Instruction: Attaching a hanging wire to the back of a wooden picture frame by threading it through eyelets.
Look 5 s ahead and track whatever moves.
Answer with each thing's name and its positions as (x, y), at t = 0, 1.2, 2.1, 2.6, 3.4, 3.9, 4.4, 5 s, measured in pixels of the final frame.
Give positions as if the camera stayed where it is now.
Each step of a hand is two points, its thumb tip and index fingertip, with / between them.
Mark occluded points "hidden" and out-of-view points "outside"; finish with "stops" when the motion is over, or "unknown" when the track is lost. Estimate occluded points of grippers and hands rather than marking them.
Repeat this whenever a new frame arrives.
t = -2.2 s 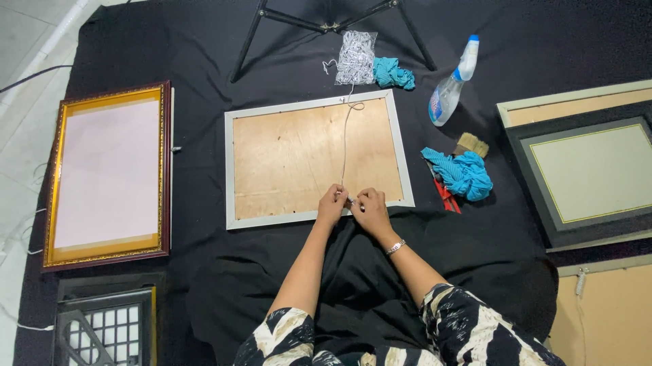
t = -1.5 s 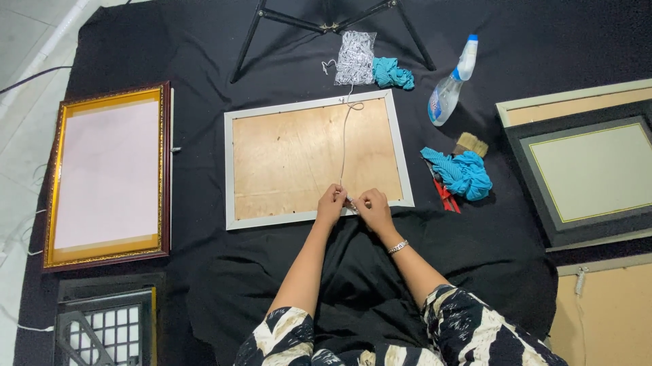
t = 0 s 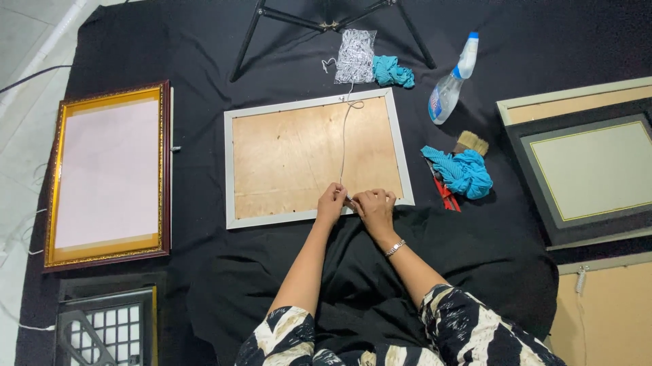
right hand: (353, 202)/(355, 199) (350, 209)/(355, 202) (355, 202)/(358, 203) (354, 204)/(360, 207) (357, 193)/(368, 199) (353, 197)/(361, 200) (361, 188)/(368, 184) (353, 200)/(356, 198)

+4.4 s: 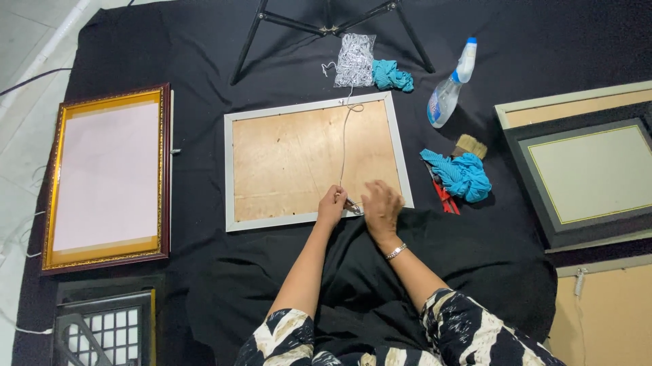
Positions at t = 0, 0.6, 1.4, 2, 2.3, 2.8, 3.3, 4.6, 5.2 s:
right hand: (361, 191)/(368, 186) (353, 203)/(356, 201) (353, 203)/(356, 203) (352, 212)/(357, 207) (351, 211)/(358, 208) (355, 205)/(360, 207) (352, 206)/(362, 212) (355, 208)/(358, 205) (355, 205)/(359, 204)

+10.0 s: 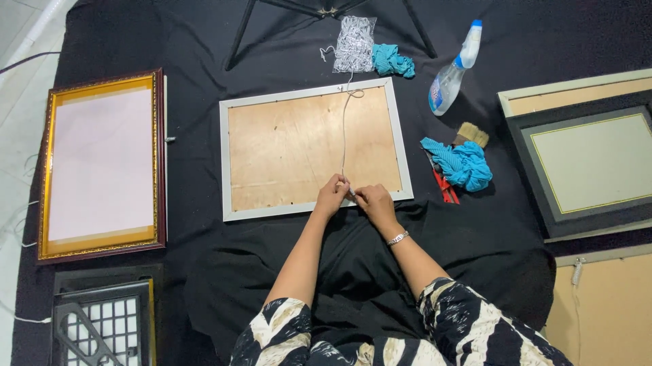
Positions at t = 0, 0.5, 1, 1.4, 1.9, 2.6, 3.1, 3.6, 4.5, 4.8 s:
hanging wire: (344, 142) (344, 141) (347, 140) (347, 141) (347, 141) (346, 143) (341, 142) (334, 141) (320, 138) (317, 139)
left hand: (349, 185)/(349, 184) (355, 199)/(346, 180) (351, 196)/(346, 186) (351, 198)/(348, 195) (351, 196)/(348, 196) (354, 196)/(348, 198) (347, 184)/(346, 192) (347, 177)/(348, 181) (333, 171)/(337, 176) (331, 170)/(333, 174)
right hand: (356, 197)/(356, 193) (357, 195)/(357, 194) (356, 195)/(358, 194) (357, 195)/(357, 194) (355, 196)/(356, 194) (357, 195)/(356, 191) (355, 199)/(357, 192) (354, 198)/(353, 188) (346, 188)/(348, 186) (346, 189)/(348, 187)

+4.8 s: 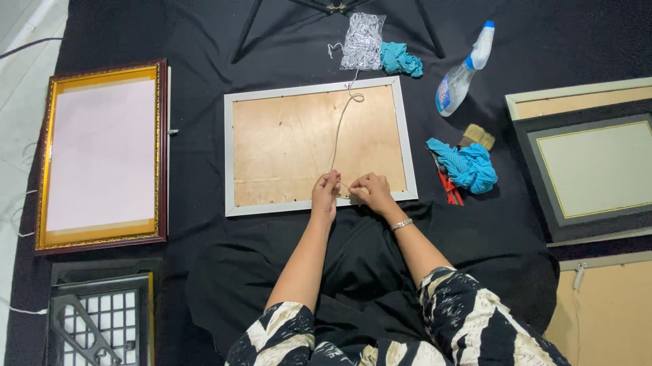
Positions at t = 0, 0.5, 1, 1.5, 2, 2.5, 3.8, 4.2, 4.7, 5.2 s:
white picture frame with plywood back: (318, 146) (318, 146) (318, 141) (321, 141) (347, 140) (344, 140) (315, 165) (333, 173) (359, 180) (365, 194)
left hand: (334, 170)/(336, 175) (297, 169)/(292, 166) (247, 190)/(228, 197) (246, 199)/(231, 200) (260, 188)/(247, 183) (266, 183)/(246, 197) (292, 199)/(278, 213) (287, 197)/(273, 207) (293, 175)/(278, 173) (309, 144)/(301, 147)
right hand: (349, 190)/(351, 188) (414, 180)/(419, 172) (408, 182)/(416, 175) (411, 179)/(420, 177) (429, 180)/(438, 185) (426, 185)/(435, 188) (361, 104)/(374, 87) (384, 117)/(402, 112) (432, 181)/(437, 188) (424, 228)/(417, 231)

